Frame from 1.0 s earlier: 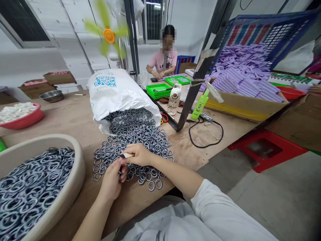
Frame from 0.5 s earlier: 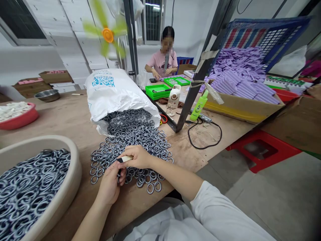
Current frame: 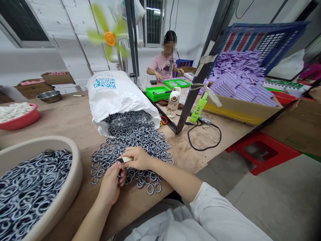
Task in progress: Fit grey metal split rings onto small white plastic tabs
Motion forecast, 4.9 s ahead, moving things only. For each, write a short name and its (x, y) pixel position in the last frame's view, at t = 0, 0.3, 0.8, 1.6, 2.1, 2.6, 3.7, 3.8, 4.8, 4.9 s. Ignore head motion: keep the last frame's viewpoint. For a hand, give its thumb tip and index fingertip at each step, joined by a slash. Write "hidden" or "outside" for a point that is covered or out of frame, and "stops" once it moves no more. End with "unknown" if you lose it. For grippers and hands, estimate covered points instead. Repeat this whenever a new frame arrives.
small white plastic tab: (127, 159) (127, 159) (128, 159) (128, 159) (126, 146) hidden (137, 128) (136, 130) (117, 156) hidden
bunch of grey rings: (120, 175) (120, 175) (120, 175) (120, 174) (115, 169) (114, 170) (55, 173) hidden hidden hidden
left hand: (124, 161)/(122, 169) (124, 162)/(122, 168) (125, 161)/(122, 169) (126, 162)/(123, 170) (114, 157)/(118, 166) (110, 157)/(115, 166) (59, 180)/(64, 168) (36, 186)/(28, 171) (115, 159)/(121, 164) (114, 159)/(120, 166)
right hand: (117, 168)/(118, 162) (118, 169)/(118, 161) (117, 169)/(118, 162) (118, 169)/(119, 162) (118, 152)/(121, 155) (115, 167)/(123, 168) (133, 131)/(138, 130) (134, 132)/(138, 131) (113, 163)/(117, 156) (114, 159)/(119, 156)

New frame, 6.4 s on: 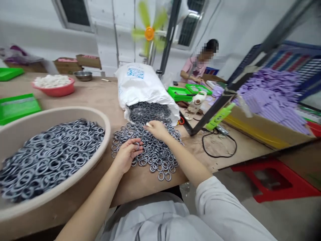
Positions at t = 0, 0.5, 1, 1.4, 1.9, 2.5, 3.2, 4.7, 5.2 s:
small white plastic tab: (148, 125) (145, 139) hidden hidden hidden hidden hidden hidden hidden
bunch of grey rings: (137, 145) (140, 143) (141, 146) (138, 148) (144, 150) (132, 146) (138, 142) hidden hidden
left hand: (142, 144)/(141, 139) (142, 139)/(141, 145) (143, 140)/(142, 148) (140, 138)/(140, 148) (144, 142)/(143, 153) (133, 137)/(136, 140) (137, 136)/(138, 146) (102, 140)/(101, 134) (142, 137)/(142, 144)
right hand: (143, 127)/(149, 132) (139, 146)/(143, 143) (140, 138)/(144, 142) (141, 140)/(144, 146) (147, 131)/(152, 140) (142, 127)/(143, 129) (138, 137)/(140, 143) (157, 124)/(159, 125) (141, 133)/(149, 139)

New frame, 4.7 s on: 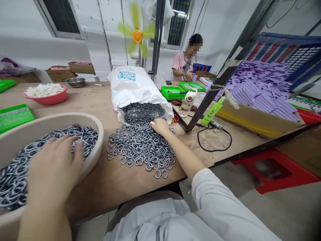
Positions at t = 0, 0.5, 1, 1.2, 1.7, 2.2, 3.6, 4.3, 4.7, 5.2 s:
small white plastic tab: hidden hidden hidden hidden (140, 136) hidden (143, 133) (135, 144) (139, 135) (142, 127)
bunch of grey rings: hidden (135, 139) (130, 140) (138, 138) (132, 141) (134, 144) (134, 141) (130, 146) (133, 146) (123, 144)
left hand: (93, 143)/(93, 138) (134, 138)/(136, 145) (135, 137)/(134, 146) (137, 139)/(135, 147) (132, 136)/(132, 146) (133, 139)/(134, 148) (132, 138)/(134, 144) (129, 137)/(130, 145) (135, 140)/(134, 149) (124, 138)/(127, 138)
right hand: (151, 125)/(153, 125) (133, 134)/(142, 139) (130, 134)/(138, 143) (132, 134)/(138, 143) (131, 138)/(138, 143) (141, 127)/(147, 135) (135, 140)/(132, 139) (130, 145)/(140, 148) (136, 133)/(144, 141) (137, 130)/(143, 133)

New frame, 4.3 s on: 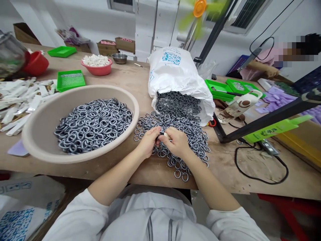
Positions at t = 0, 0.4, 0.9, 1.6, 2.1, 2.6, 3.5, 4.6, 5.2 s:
small white plastic tab: (165, 135) (169, 126) (173, 119) (167, 132) hidden hidden (176, 128) hidden (176, 125)
bunch of grey rings: (160, 135) (164, 137) (152, 131) (161, 134) (158, 136) (166, 139) (166, 130) (164, 134) (161, 131)
left hand: (163, 126)/(159, 134) (168, 132)/(162, 140) (154, 125)/(157, 126) (165, 127)/(162, 135) (162, 125)/(159, 135) (170, 131)/(165, 141) (167, 130)/(168, 131) (167, 126)/(163, 134) (165, 127)/(163, 133)
right hand: (161, 135)/(168, 141) (169, 124)/(172, 134) (167, 120)/(171, 125) (160, 130)/(164, 131) (160, 135)/(164, 141) (175, 121)/(177, 130) (168, 129)/(170, 129) (164, 134)/(168, 140) (170, 125)/(174, 128)

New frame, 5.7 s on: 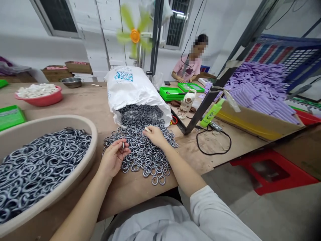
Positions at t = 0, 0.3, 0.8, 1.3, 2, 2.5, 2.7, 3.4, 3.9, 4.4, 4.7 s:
small white plastic tab: (147, 129) (140, 136) (134, 146) (136, 143) (136, 143) (132, 147) (131, 148) (148, 124) (138, 140) (136, 144) (139, 140)
bunch of grey rings: (122, 147) (129, 152) (127, 156) (129, 151) (130, 150) (125, 151) (125, 152) (126, 150) (127, 148) (128, 150) (125, 154)
left hand: (124, 143)/(125, 140) (133, 144)/(133, 148) (133, 146)/(129, 152) (134, 145)/(130, 152) (133, 145)/(130, 150) (125, 141)/(125, 149) (126, 142)/(125, 149) (128, 143)/(130, 144) (125, 139)/(129, 146) (128, 143)/(131, 149) (128, 142)/(129, 151)
right hand: (143, 132)/(145, 134) (133, 138)/(135, 140) (125, 150)/(125, 144) (127, 145)/(129, 147) (127, 144)/(131, 147) (127, 150)/(135, 152) (126, 151)/(134, 153) (142, 128)/(148, 127) (129, 141)/(137, 144) (127, 147)/(129, 146) (130, 142)/(135, 147)

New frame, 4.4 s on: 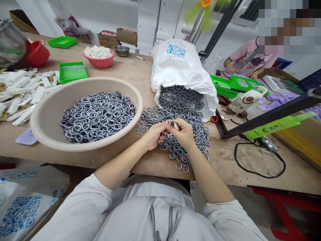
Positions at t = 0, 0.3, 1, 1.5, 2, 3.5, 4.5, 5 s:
small white plastic tab: (176, 126) (179, 123) (174, 121) (177, 121) hidden (177, 119) stops
bunch of grey rings: (166, 129) (163, 131) (158, 127) (163, 131) (163, 128) (159, 127) (163, 130) (156, 126)
left hand: (171, 122)/(169, 129) (171, 121)/(166, 130) (165, 118)/(166, 121) (167, 121)/(169, 129) (168, 121)/(164, 128) (162, 122)/(165, 120) (168, 118)/(163, 128) (163, 118)/(160, 124)
right hand: (167, 125)/(167, 125) (172, 122)/(171, 129) (169, 122)/(173, 123) (169, 122)/(170, 123) (170, 121)/(169, 126) (174, 120)/(175, 122) (166, 127)/(168, 134) (169, 116)/(173, 119)

